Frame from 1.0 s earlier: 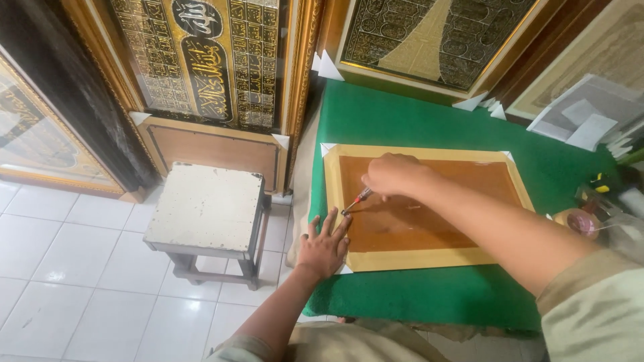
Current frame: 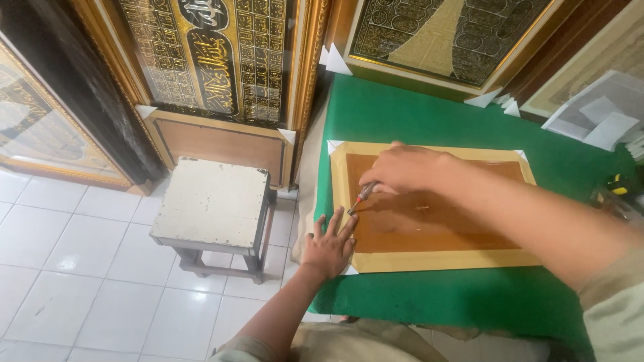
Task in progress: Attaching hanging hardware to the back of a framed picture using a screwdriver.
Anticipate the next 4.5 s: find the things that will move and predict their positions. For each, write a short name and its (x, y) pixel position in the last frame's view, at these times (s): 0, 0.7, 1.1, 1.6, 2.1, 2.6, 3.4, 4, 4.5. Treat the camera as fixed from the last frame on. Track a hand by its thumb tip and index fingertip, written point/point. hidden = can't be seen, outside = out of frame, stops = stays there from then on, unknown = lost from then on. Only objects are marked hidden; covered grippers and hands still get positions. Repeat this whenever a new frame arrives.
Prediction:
right hand: (375, 191)/(369, 190) (363, 190)/(371, 189) (382, 180)/(363, 181) (366, 181)/(383, 194) (364, 185)/(372, 198) (374, 192)/(373, 192) (366, 186)/(382, 197) (365, 184)/(371, 193) (361, 197)/(365, 197)

